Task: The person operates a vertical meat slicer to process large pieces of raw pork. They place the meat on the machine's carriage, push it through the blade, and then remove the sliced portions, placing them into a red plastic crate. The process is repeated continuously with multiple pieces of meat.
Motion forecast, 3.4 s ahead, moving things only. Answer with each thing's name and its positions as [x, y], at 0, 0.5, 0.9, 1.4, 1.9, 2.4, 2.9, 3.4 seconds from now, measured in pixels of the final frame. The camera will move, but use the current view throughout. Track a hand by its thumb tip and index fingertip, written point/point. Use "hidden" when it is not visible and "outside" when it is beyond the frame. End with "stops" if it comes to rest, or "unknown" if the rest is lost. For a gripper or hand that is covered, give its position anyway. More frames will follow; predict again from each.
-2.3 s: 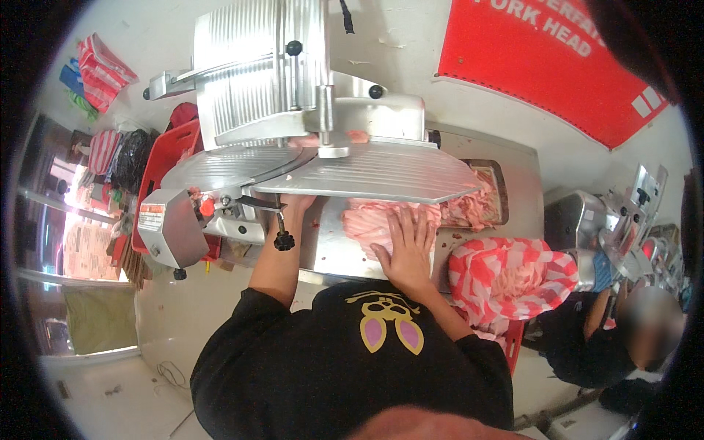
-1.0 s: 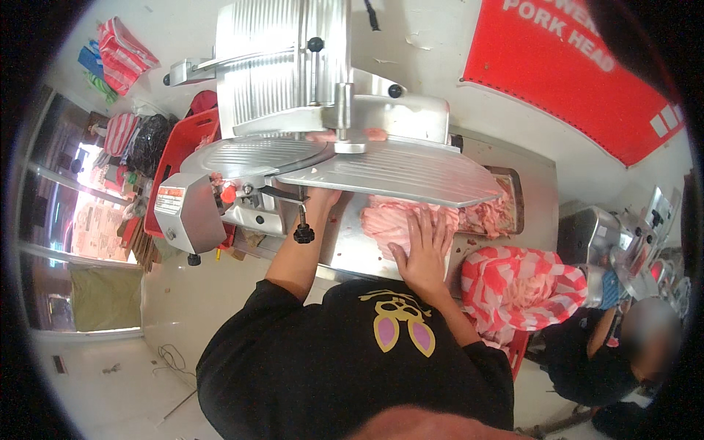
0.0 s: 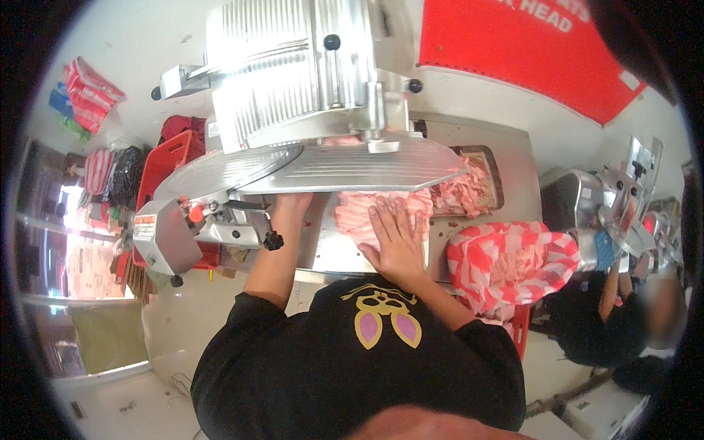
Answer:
left hand: [299, 152]/[307, 144] [298, 160]/[311, 153] [289, 160]/[302, 151] [292, 150]/[303, 142] [288, 158]/[300, 149] [283, 151]/[299, 144] [299, 154]/[312, 150] [292, 157]/[305, 150]
right hand: [362, 246]/[373, 208] [367, 245]/[377, 206] [375, 241]/[386, 205] [434, 224]/[447, 211] [411, 224]/[422, 205] [417, 223]/[425, 205] stops

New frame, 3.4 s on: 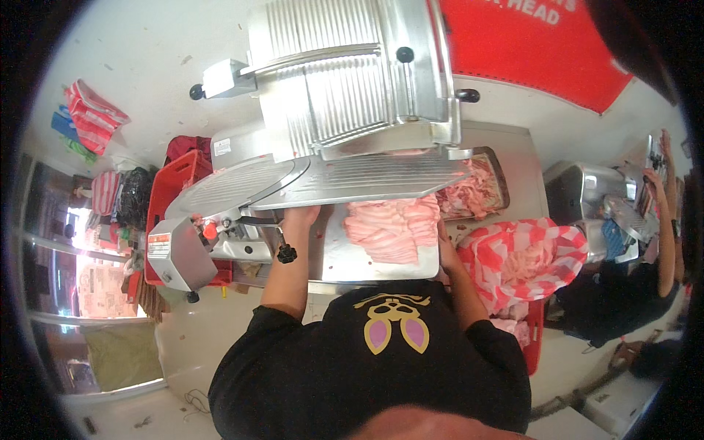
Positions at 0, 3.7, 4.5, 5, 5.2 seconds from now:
left hand: [299, 171]/[311, 164] [299, 174]/[306, 167] [313, 182]/[313, 175] [401, 239]/[415, 212] [402, 239]/[414, 212]
right hand: [430, 230]/[436, 211] [429, 229]/[433, 211] [432, 226]/[433, 211] [443, 214]/[447, 200] [458, 152]/[456, 133]

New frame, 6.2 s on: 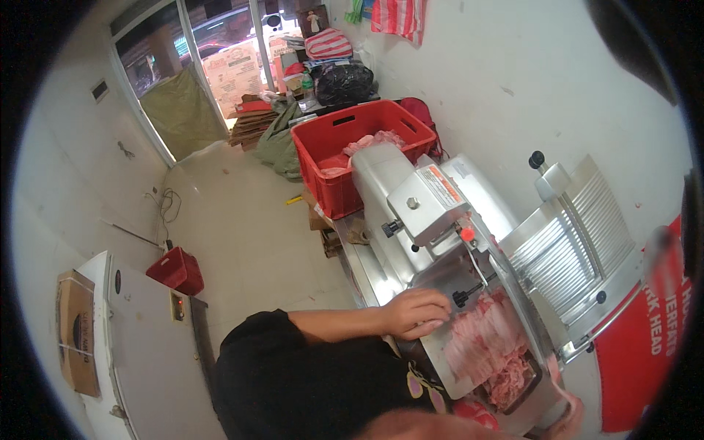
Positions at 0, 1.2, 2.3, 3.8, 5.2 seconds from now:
large triangular pork slab: [374, 142] [374, 142] [379, 145] [359, 107] [610, 196]
left hand: [437, 320]/[442, 316] [349, 145]/[345, 136] [379, 128]/[385, 136] [330, 112]/[342, 112] [561, 173]/[593, 152]
right hand: [573, 400]/[575, 397] [570, 341]/[590, 328] [570, 345]/[582, 347] [570, 333]/[583, 339] [573, 236]/[595, 232]

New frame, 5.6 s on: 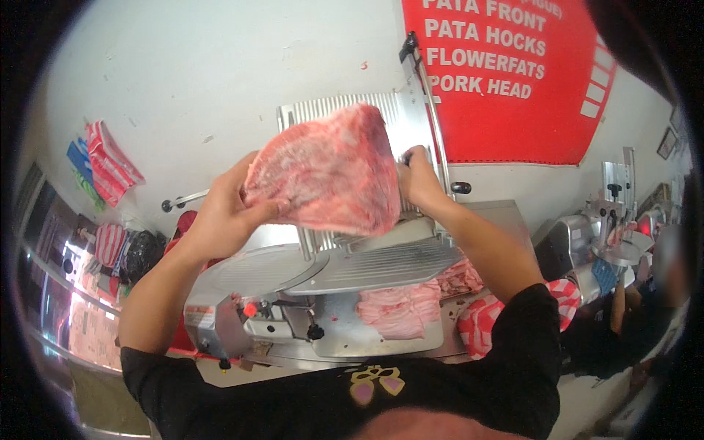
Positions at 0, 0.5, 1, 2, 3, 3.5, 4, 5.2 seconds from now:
large triangular pork slab: [328, 176] [390, 194] [388, 198] stops
metal meat pusher plate with knob: [391, 234] [368, 128] [371, 140] [375, 143] [291, 166] stops
sliding side clamp with black-knobbed rod: [242, 189] [242, 189] [242, 189] [263, 179] [240, 187] stops
left hand: [283, 203]/[283, 159] [356, 199]/[351, 177] [364, 200]/[339, 184] [190, 156]/[221, 170] [152, 234]/[164, 216] [268, 384]/[299, 380] [316, 256]/[323, 249] [328, 274]/[322, 261]
right hand: [400, 164]/[408, 155] [378, 77]/[391, 71] [382, 87]/[383, 85] [386, 84]/[390, 83] [402, 102]/[412, 84] [421, 297]/[418, 286] [441, 296]/[441, 289] [418, 312]/[427, 295]

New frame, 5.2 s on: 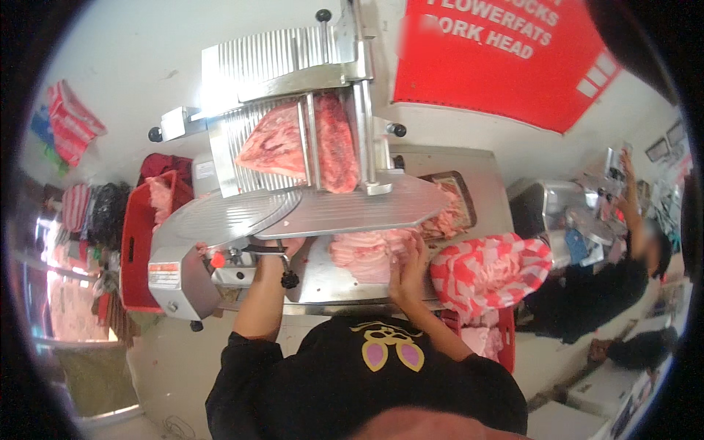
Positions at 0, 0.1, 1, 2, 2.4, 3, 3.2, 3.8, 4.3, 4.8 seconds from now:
left hand: [300, 213]/[294, 198] [300, 213]/[293, 198] [283, 185]/[297, 180] [283, 189]/[293, 188] [282, 191]/[292, 193] [285, 195]/[295, 196] [289, 192]/[296, 193] [279, 193]/[289, 184] [301, 209]/[308, 213] [295, 206]/[308, 194]
right hand: [396, 256]/[406, 238] [394, 258]/[403, 240] [384, 254]/[398, 242] [385, 252]/[396, 244] [385, 255]/[396, 247] [385, 252]/[395, 245] [386, 253]/[396, 246] [386, 256]/[395, 248] [385, 258]/[393, 245] [387, 234]/[374, 245]

